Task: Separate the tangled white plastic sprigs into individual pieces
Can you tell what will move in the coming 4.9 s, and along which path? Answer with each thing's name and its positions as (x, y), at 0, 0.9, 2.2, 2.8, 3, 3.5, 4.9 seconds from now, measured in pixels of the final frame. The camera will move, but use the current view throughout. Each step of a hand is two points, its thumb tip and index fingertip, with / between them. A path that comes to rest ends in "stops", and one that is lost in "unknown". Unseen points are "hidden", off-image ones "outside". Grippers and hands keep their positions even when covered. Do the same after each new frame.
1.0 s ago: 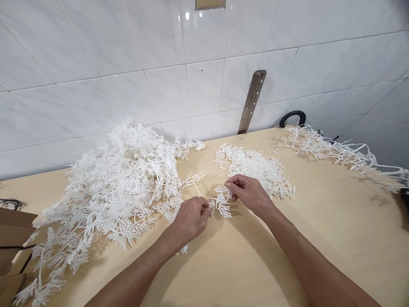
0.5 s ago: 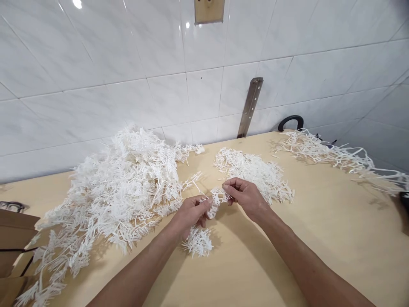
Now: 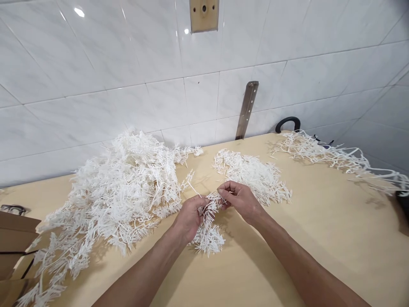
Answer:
white plastic branch with sprigs: (208, 213) (210, 212) (214, 211) (215, 208) (215, 207) (213, 208) (215, 201)
left hand: (213, 202)/(212, 202) (217, 207)/(215, 206) (218, 208)/(220, 206) (222, 210)/(216, 208) (220, 206)/(215, 208) (221, 206)/(217, 204) (223, 196)/(217, 200)
right hand: (218, 190)/(219, 193) (222, 207)/(217, 199) (224, 189)/(224, 189) (221, 189)/(221, 190) (223, 188)/(222, 190) (221, 199)/(221, 205) (227, 198)/(225, 202)

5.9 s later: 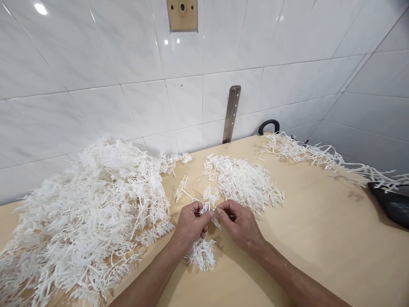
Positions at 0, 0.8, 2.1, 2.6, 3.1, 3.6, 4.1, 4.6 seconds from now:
right hand: (219, 210)/(219, 215) (219, 213)/(217, 215) (242, 192)/(240, 188) (216, 213)/(212, 214) (217, 214)/(213, 217) (218, 216)/(217, 221) (236, 192)/(240, 191) (215, 215)/(215, 223)

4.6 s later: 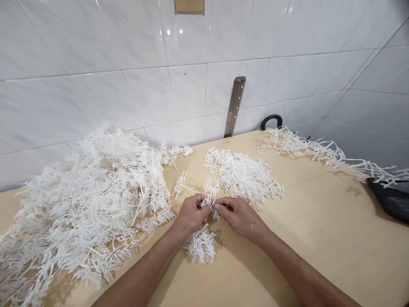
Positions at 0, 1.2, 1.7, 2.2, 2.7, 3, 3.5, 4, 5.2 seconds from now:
left hand: (218, 206)/(215, 204) (217, 204)/(213, 209) (212, 202)/(205, 211) (211, 201)/(206, 209) (217, 200)/(211, 206) (219, 201)/(214, 206) (217, 200)/(210, 209) (220, 202)/(210, 202) (207, 208)/(205, 211)
right hand: (215, 205)/(214, 213) (217, 207)/(219, 215) (216, 208)/(217, 213) (216, 206)/(219, 212) (239, 185)/(239, 187) (217, 205)/(217, 212) (216, 203)/(217, 210) (218, 200)/(218, 208) (216, 210)/(214, 214)

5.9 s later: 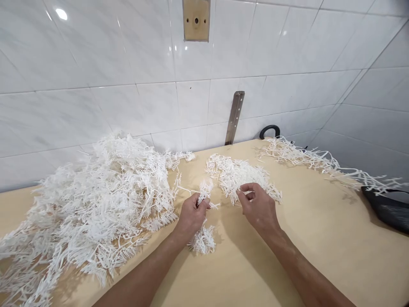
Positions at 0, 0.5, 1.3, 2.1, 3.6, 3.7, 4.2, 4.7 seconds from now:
white plastic branch with sprigs: (204, 200) (208, 203) (209, 204) (212, 206) (211, 209) stops
left hand: (209, 199)/(207, 208) (213, 202)/(206, 211) (217, 202)/(210, 210) (219, 206)/(213, 214) (217, 203)/(218, 206) (216, 200)/(216, 207) (215, 197)/(209, 204) (214, 202)/(214, 206)
right hand: (237, 191)/(239, 192) (218, 208)/(215, 213) (220, 207)/(226, 213) (225, 206)/(225, 203) (217, 206)/(216, 210) (217, 207)/(216, 210) (217, 207)/(215, 208) (222, 199)/(220, 209)

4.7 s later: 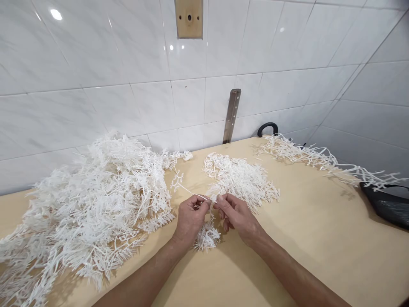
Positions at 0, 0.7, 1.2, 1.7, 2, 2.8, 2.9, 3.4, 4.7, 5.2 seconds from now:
right hand: (218, 198)/(217, 208) (215, 205)/(219, 208) (218, 205)/(222, 212) (216, 207)/(215, 207) (221, 194)/(218, 207) (218, 204)/(218, 206) (217, 205)/(216, 205) (220, 201)/(220, 204) stops

